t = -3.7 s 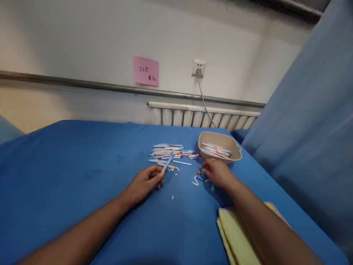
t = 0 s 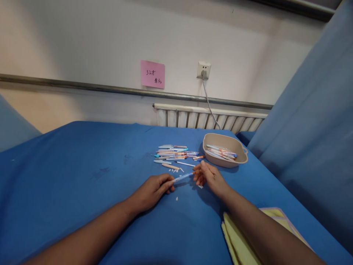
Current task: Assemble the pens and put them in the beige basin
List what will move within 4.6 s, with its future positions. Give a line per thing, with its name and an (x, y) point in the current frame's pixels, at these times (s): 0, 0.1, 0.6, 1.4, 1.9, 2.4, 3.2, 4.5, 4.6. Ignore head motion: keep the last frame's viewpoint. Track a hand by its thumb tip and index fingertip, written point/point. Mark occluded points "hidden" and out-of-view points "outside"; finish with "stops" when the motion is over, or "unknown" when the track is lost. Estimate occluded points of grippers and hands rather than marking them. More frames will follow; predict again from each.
light blue pen: (181, 177) (180, 176) (182, 178) (226, 135) (228, 142) (231, 149) hidden hidden hidden
brown pen topper: (195, 172) (193, 171) (191, 173) (233, 122) (236, 139) (237, 152) hidden hidden hidden
left hand: (174, 183)/(175, 190) (175, 181)/(175, 188) (180, 183)/(181, 187) (229, 138)/(225, 138) (223, 145)/(222, 144) (224, 153)/(222, 151) (220, 147)/(218, 147) (164, 165)/(168, 163) (166, 167)/(170, 164)
right hand: (202, 162)/(194, 171) (202, 161)/(194, 170) (193, 167)/(191, 174) (192, 171)/(191, 176) (191, 172)/(191, 174) (190, 172)/(189, 170) (192, 174)/(191, 175) (197, 170)/(194, 168) (197, 171)/(193, 167)

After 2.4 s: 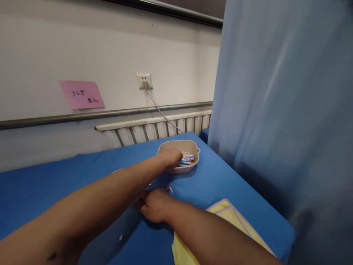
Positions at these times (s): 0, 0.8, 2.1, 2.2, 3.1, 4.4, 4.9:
peach pen barrel: (110, 209) (110, 209) (110, 209) (110, 209) (88, 197) (101, 203) (103, 202)
white ink refill: (145, 189) (145, 189) (143, 192) (144, 192) (147, 196) (144, 201) (143, 200)
left hand: (179, 165)/(179, 163) (169, 163)/(170, 162) (108, 208)/(115, 201) (110, 210)/(117, 202) (93, 196)/(98, 193) (109, 206)/(112, 205) (111, 206)/(112, 206)
right hand: (132, 208)/(138, 203) (135, 209)/(139, 209) (149, 197)/(146, 196) (150, 198)/(146, 195) (151, 198)/(149, 197) (146, 204)/(143, 203) (140, 205)/(142, 206)

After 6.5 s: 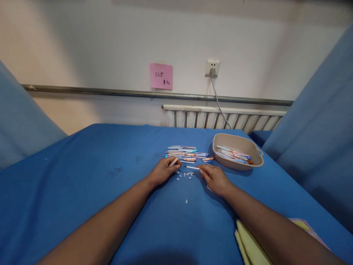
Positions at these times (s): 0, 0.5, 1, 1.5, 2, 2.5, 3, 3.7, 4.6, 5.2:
peach pen barrel: (173, 162) (176, 164) (177, 163) (180, 167) (181, 169) (182, 171) (188, 175) (197, 181) (170, 170) (170, 168)
white ink refill: (192, 168) (191, 170) (192, 173) (192, 173) (192, 174) (192, 174) (193, 177) (202, 178) (174, 167) (174, 165)
left hand: (182, 167)/(180, 167) (184, 170)/(183, 170) (187, 169)/(184, 166) (189, 174)/(188, 170) (185, 171)/(187, 174) (186, 172)/(188, 174) (191, 179)/(194, 181) (200, 181)/(202, 187) (173, 170)/(176, 173) (172, 167)/(176, 171)
right hand: (201, 172)/(194, 169) (199, 173)/(193, 172) (198, 180)/(188, 168) (199, 177)/(190, 170) (199, 177)/(191, 171) (198, 177)/(190, 172) (198, 172)/(195, 174) (212, 156)/(202, 160) (200, 183)/(206, 181) (209, 165)/(205, 157)

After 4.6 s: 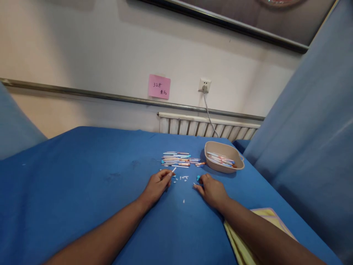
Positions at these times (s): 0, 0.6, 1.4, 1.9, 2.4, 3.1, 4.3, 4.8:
peach pen barrel: (170, 173) (170, 172) (173, 174) (177, 182) (177, 182) (177, 180) (177, 187) (178, 189)
white ink refill: (174, 170) (173, 168) (177, 172) (182, 179) (182, 180) (182, 177) hidden hidden
peach pen upper section: hidden hidden (196, 166) (190, 172) (189, 174) (193, 169) (188, 182) (187, 185)
left hand: (174, 173)/(175, 176) (173, 170)/(174, 174) (176, 174)/(177, 179) (181, 182)/(182, 187) (180, 182)/(181, 189) (179, 181)/(180, 187) (181, 191)/(185, 181) (182, 191)/(186, 181)
right hand: (196, 185)/(201, 183) (203, 169)/(199, 162) (196, 166)/(196, 168) (195, 166)/(192, 173) (193, 168)/(190, 175) (198, 165)/(194, 169) (186, 185)/(185, 187) (184, 186)/(184, 191)

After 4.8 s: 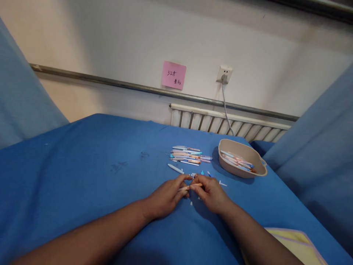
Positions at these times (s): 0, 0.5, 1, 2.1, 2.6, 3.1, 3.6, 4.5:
peach pen barrel: (185, 188) (184, 191) (184, 191) (187, 175) (185, 177) (183, 176) (185, 178) (189, 182)
peach pen upper section: (196, 185) hidden hidden (192, 171) (192, 175) (190, 174) (192, 177) (195, 178)
blue pen topper: hidden hidden hidden (211, 173) (209, 171) (200, 172) stops
left hand: (190, 192)/(195, 180) (189, 194)/(195, 179) (189, 194)/(195, 177) (187, 178)/(189, 180) (187, 180)/(187, 180) (185, 178)/(187, 180) (186, 181)/(189, 182) (189, 186)/(194, 186)
right hand: (192, 186)/(192, 191) (190, 188)/(192, 194) (189, 190)/(192, 193) (212, 169)/(211, 171) (210, 173)/(209, 172) (206, 174)/(202, 173) (203, 177)/(199, 175) (202, 172)/(207, 176)

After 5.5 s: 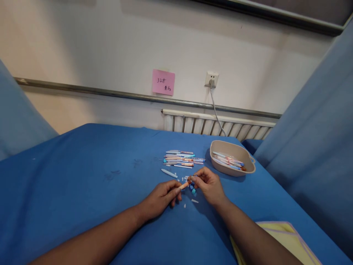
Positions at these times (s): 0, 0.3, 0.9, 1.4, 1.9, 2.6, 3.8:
peach pen barrel: (182, 187) (183, 187) (183, 186) (183, 186) (184, 185) (183, 178) (232, 146)
peach pen upper section: (186, 184) (187, 184) (187, 182) (187, 182) (188, 182) (186, 174) (235, 147)
blue pen topper: (192, 179) (193, 178) (196, 177) (195, 176) (194, 177) (193, 169) (240, 148)
left hand: (182, 189)/(182, 197) (182, 188)/(183, 196) (183, 188)/(184, 196) (183, 188)/(183, 196) (185, 188)/(185, 193) (185, 182)/(183, 183) (229, 147)/(227, 148)
right hand: (191, 177)/(194, 179) (196, 174)/(192, 177) (199, 171)/(192, 178) (198, 170)/(191, 177) (200, 171)/(189, 178) (205, 164)/(191, 174) (188, 175)/(182, 174)

